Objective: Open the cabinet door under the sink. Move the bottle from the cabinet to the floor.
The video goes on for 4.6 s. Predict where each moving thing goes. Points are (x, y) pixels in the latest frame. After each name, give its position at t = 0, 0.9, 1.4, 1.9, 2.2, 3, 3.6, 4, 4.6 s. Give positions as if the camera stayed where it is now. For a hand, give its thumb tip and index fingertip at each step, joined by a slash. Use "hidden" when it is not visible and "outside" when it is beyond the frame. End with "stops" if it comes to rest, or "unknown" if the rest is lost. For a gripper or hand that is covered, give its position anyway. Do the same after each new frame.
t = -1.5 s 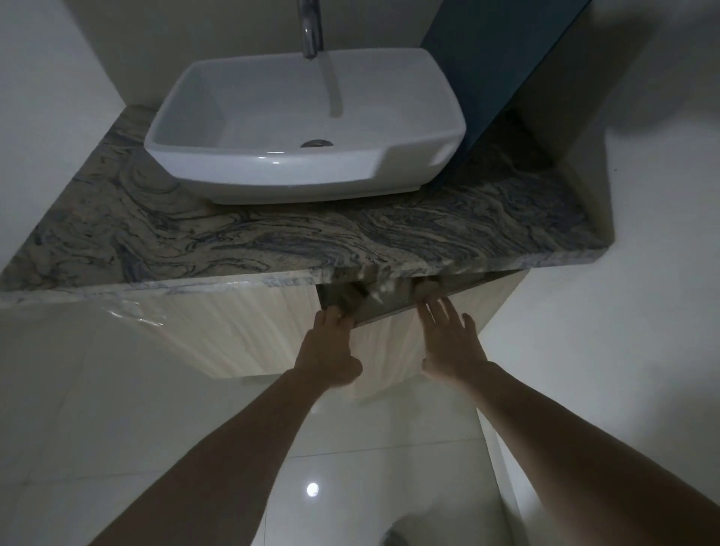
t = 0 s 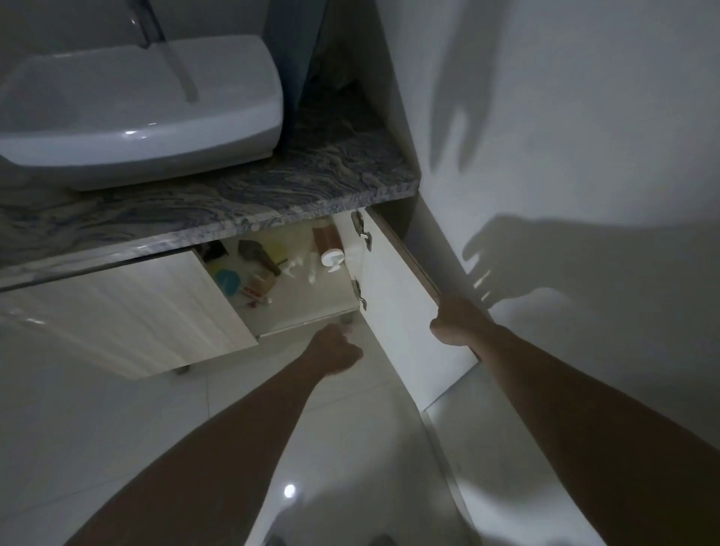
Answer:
wooden cabinet door: (407, 310) (244, 257) stops
wooden cabinet door: (141, 315) (163, 315) (167, 329) (147, 371) (115, 377) (80, 426) (32, 419) stops
left hand: (358, 354)/(350, 330) (101, 315)/(93, 270) (97, 341)/(80, 301) (50, 411)/(50, 407) outside/(14, 457) outside (54, 358)/(46, 332) (194, 312)/(185, 287) (284, 290)/(278, 272)
right hand: (444, 322)/(440, 310) (162, 289)/(149, 253) (156, 296)/(154, 277) (77, 371)/(66, 368) (7, 442)/outside outside (124, 324)/(123, 301) (263, 291)/(268, 276) (334, 283)/(331, 276)

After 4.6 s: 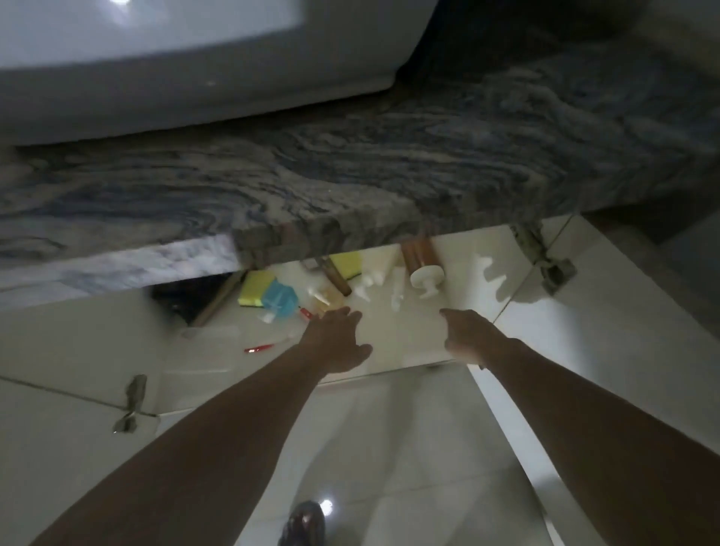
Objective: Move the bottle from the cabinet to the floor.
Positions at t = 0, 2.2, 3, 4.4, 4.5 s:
large amber pump bottle: (423, 263) (422, 288) (429, 325) (443, 401) (443, 401)
left hand: (371, 343)/(359, 307) (405, 287)/(407, 286) (417, 308)/(417, 306) (431, 409)/(436, 400) (430, 408)/(433, 401)
right hand: (456, 336)/(445, 319) (435, 279)/(445, 280) (439, 310)/(451, 308) (465, 400)/(465, 396) (466, 398)/(465, 399)

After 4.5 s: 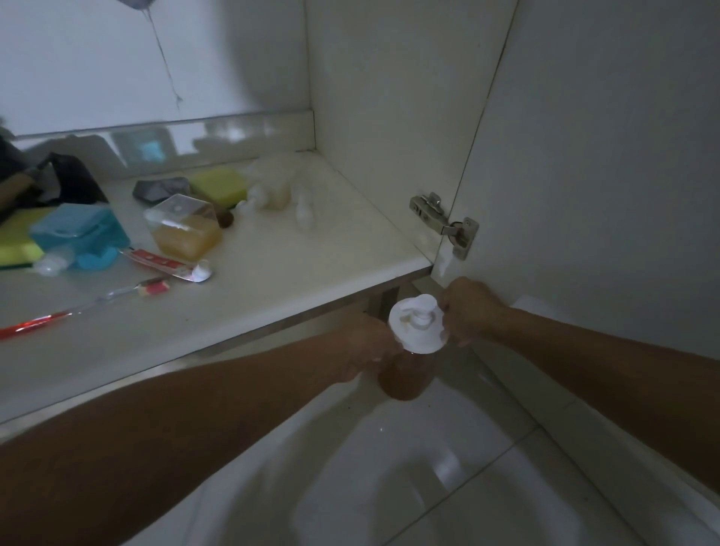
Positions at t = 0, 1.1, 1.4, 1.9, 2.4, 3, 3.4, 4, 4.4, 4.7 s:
pale translucent pump bottle: (270, 185) (269, 186) (275, 188) (287, 195) (295, 186) (308, 189) (302, 203) (329, 285) (333, 388) (339, 393)
small clear pump bottle: (304, 205) (304, 205) (310, 207) (335, 181) (347, 203) (352, 201) (357, 218) (379, 344) (379, 392) (384, 406)
left hand: (398, 356)/(398, 347) (263, 188)/(247, 175) (287, 193)/(247, 173) (286, 186)/(262, 163) (303, 175)/(285, 143) (335, 165)/(296, 134) (312, 203)/(285, 174) (343, 309)/(308, 254) (344, 409)/(316, 360) (345, 409)/(319, 370)
right hand: (447, 324)/(447, 323) (320, 198)/(283, 183) (331, 204)/(303, 187) (342, 198)/(353, 174) (340, 195)/(364, 193) (340, 200)/(366, 197) (350, 210)/(370, 195) (378, 345)/(394, 335) (365, 400)/(382, 388) (381, 422)/(394, 403)

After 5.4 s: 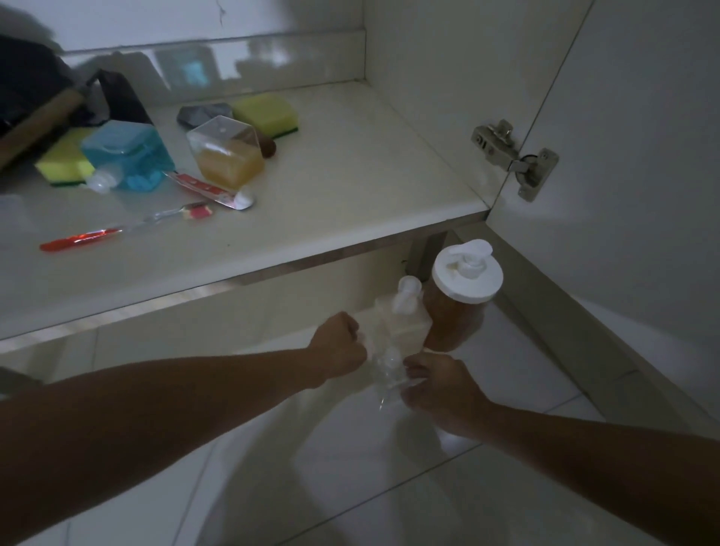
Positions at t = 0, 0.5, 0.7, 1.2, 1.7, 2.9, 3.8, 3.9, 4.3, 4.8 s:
small clear pump bottle: (393, 377) (380, 374) (358, 359) (369, 343) (371, 349) stops
blue soap bottle: (126, 155) (126, 155) (126, 155) (126, 155) (126, 155) (106, 142) (232, 394) (246, 393) (288, 393) (298, 380)
yellow soap bottle: (226, 152) (226, 152) (226, 152) (226, 152) (226, 152) (220, 115) (341, 346) (341, 351) (347, 364) (347, 363)
left hand: (354, 352)/(357, 329) (390, 392)/(373, 351) (369, 374)/(357, 347) (373, 377)/(346, 328) (296, 267)/(294, 267) (130, 148)/(83, 103) (238, 418)/(243, 348) (251, 416)/(252, 354) (280, 414)/(284, 342) (296, 413)/(269, 337)
right hand: (407, 398)/(398, 377) (440, 374)/(416, 322) (441, 380)/(420, 329) (441, 346)/(430, 332) (336, 186)/(340, 188) (190, 100)/(211, 77) (343, 380)/(323, 340) (344, 381)/(316, 332) (352, 381)/(325, 345) (342, 383)/(328, 344)

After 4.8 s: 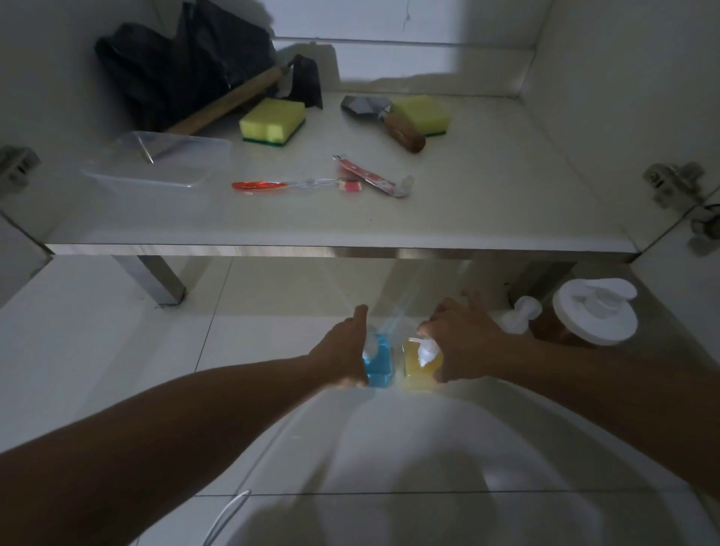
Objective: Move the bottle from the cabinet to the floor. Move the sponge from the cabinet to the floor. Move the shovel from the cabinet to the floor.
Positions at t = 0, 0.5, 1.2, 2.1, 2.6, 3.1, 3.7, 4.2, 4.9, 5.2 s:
yellow and green sponge: (272, 122) (272, 122) (272, 122) (287, 121) (307, 109) (282, 206) (251, 350) (269, 365) (287, 368) (284, 370)
yellow and green sponge: (422, 115) (422, 115) (422, 115) (429, 122) (465, 118) (396, 199) (329, 340) (329, 372) (341, 368) (339, 367)
left hand: (378, 387)/(370, 312) (390, 388)/(373, 304) (332, 188)/(331, 180) (307, 136)/(274, 108) (323, 118)/(274, 76) (304, 226)/(278, 199) (270, 375)/(235, 349) (270, 360)/(242, 348) (275, 372)/(253, 367) (277, 350)/(254, 322)
right hand: (428, 375)/(422, 335) (429, 375)/(420, 333) (413, 179)/(414, 176) (423, 112)/(439, 117) (440, 120)/(472, 107) (367, 183)/(373, 179) (287, 329)/(302, 319) (293, 346)/(308, 325) (329, 377)/(314, 339) (312, 353)/(305, 321)

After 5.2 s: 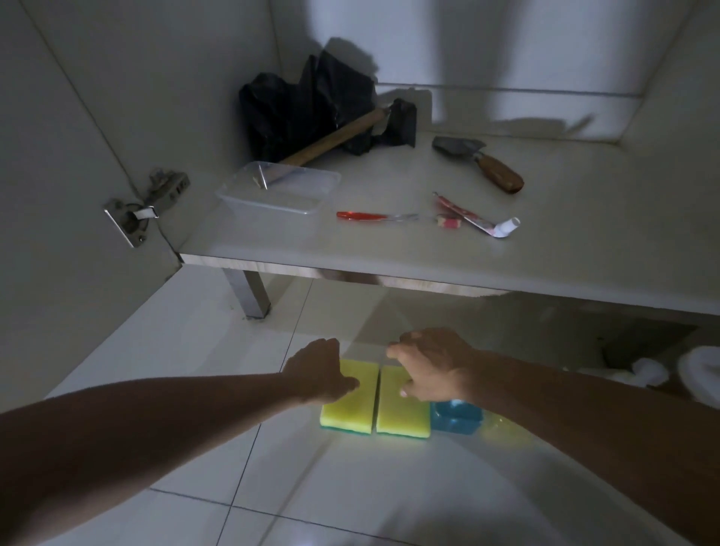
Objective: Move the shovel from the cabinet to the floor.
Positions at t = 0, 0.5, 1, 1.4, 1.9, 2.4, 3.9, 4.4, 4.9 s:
long wooden-handled hoe: (332, 141) (332, 141) (338, 136) (337, 138) (338, 140) (349, 128) (145, 351) (150, 465) (194, 439)
small wooden-handled shovel: (480, 161) (480, 161) (480, 155) (479, 159) (477, 160) (485, 147) (320, 318) (291, 414) (287, 410)
left hand: (360, 377)/(336, 346) (397, 212)/(385, 211) (354, 154)/(336, 140) (341, 148)/(338, 138) (343, 143)/(338, 135) (354, 130)/(353, 123) (171, 344)/(162, 314) (166, 454)/(164, 430) (202, 425)/(201, 407)
right hand: (397, 385)/(390, 351) (434, 222)/(441, 213) (481, 160)/(486, 159) (481, 166)/(488, 166) (478, 161)/(489, 147) (491, 155)/(498, 149) (314, 345)/(315, 338) (279, 428)/(282, 424) (260, 425)/(280, 415)

